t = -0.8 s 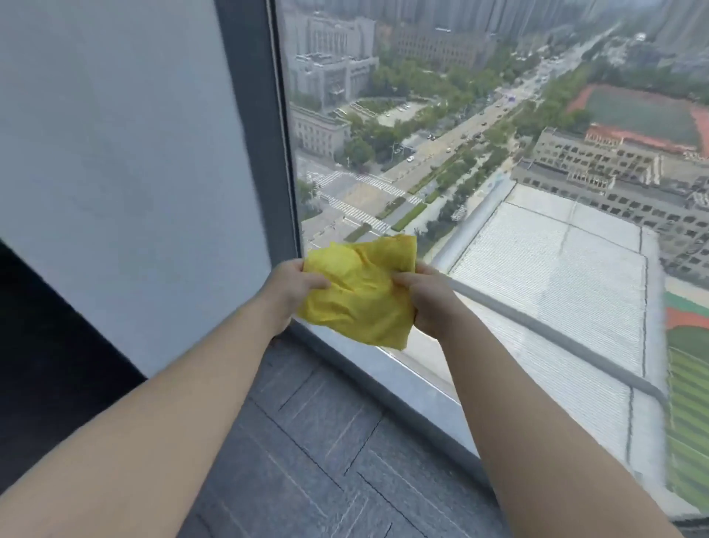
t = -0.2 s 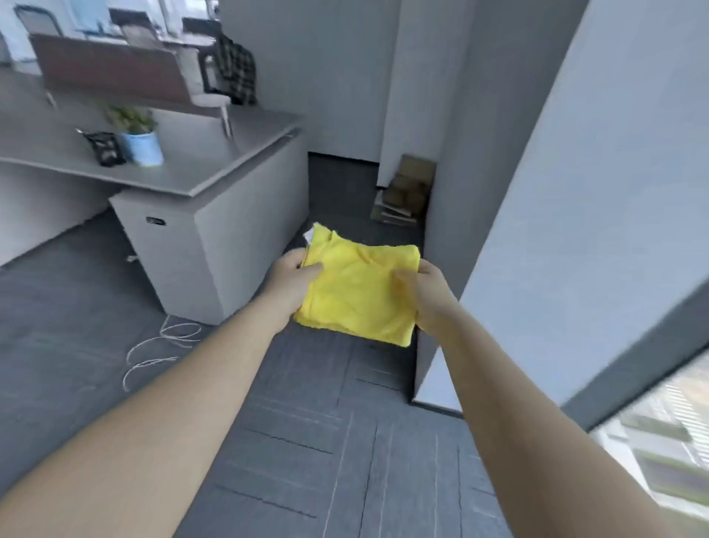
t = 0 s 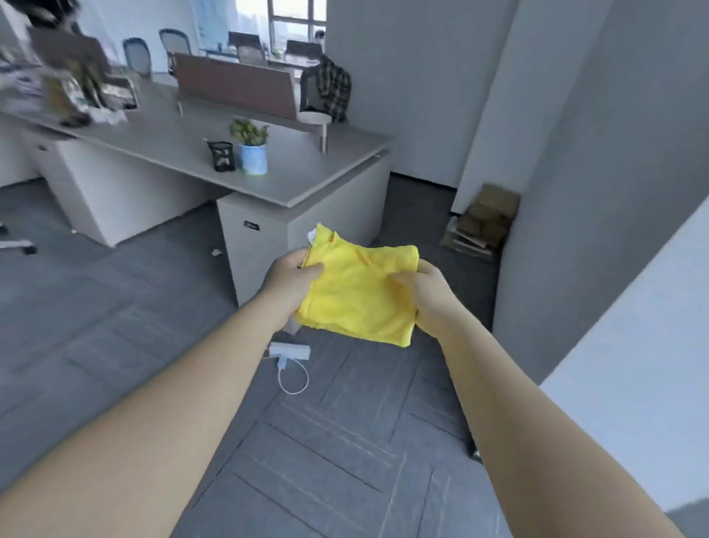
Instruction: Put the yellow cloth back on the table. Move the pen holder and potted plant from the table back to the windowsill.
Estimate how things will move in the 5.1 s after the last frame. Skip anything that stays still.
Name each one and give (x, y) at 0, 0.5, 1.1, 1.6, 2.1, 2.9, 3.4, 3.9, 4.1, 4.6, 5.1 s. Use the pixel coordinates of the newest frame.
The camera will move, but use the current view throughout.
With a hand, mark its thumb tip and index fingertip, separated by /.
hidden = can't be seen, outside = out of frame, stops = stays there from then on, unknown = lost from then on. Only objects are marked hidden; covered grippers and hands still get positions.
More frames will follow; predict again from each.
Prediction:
yellow cloth: (359, 288) (236, 199) (271, 182) (289, 200) (280, 195) (291, 199) (291, 199) (291, 199) (291, 199) (291, 199) hidden
black mesh pen holder: (222, 156) (222, 156) (222, 156) (222, 156) (222, 156) (225, 155) (225, 150) (246, 136) (268, 142) (341, 193) (484, 292)
plant in blue pot: (253, 151) (253, 151) (253, 151) (253, 151) (253, 151) (256, 150) (255, 145) (273, 129) (296, 139) (362, 200) (520, 342)
left hand: (322, 259)/(327, 249) (191, 178)/(204, 160) (243, 161)/(255, 155) (266, 178)/(275, 174) (256, 173)/(256, 172) (232, 164)/(227, 157) (230, 155)/(228, 153) (248, 140)/(252, 140) (267, 145)/(277, 144) (330, 198)/(357, 198) (466, 299)/(511, 297)
right hand: (395, 276)/(387, 265) (249, 186)/(248, 171) (280, 173)/(281, 163) (291, 186)/(296, 182) (274, 176)/(288, 173) (238, 158)/(272, 160) (243, 155)/(267, 153) (261, 140)/(282, 139) (281, 150)/(308, 151) (340, 205)/(379, 221) (482, 334)/(532, 391)

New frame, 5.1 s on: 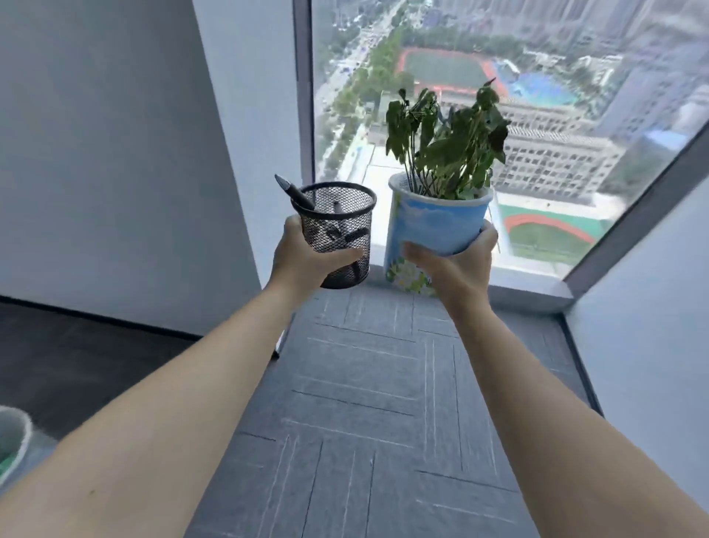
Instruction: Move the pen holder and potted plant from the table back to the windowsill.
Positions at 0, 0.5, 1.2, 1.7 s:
black mesh pen holder: (336, 234) (442, 186) (438, 210) (420, 251)
plant in blue pot: (440, 206) (512, 177) (479, 206) (450, 248)
left hand: (366, 248)/(324, 217) (456, 198)/(429, 181) (447, 218)/(430, 209) (427, 258)/(414, 248)
right hand: (404, 243)/(462, 216) (485, 201)/(522, 186) (466, 219)/(488, 213) (440, 258)/(457, 253)

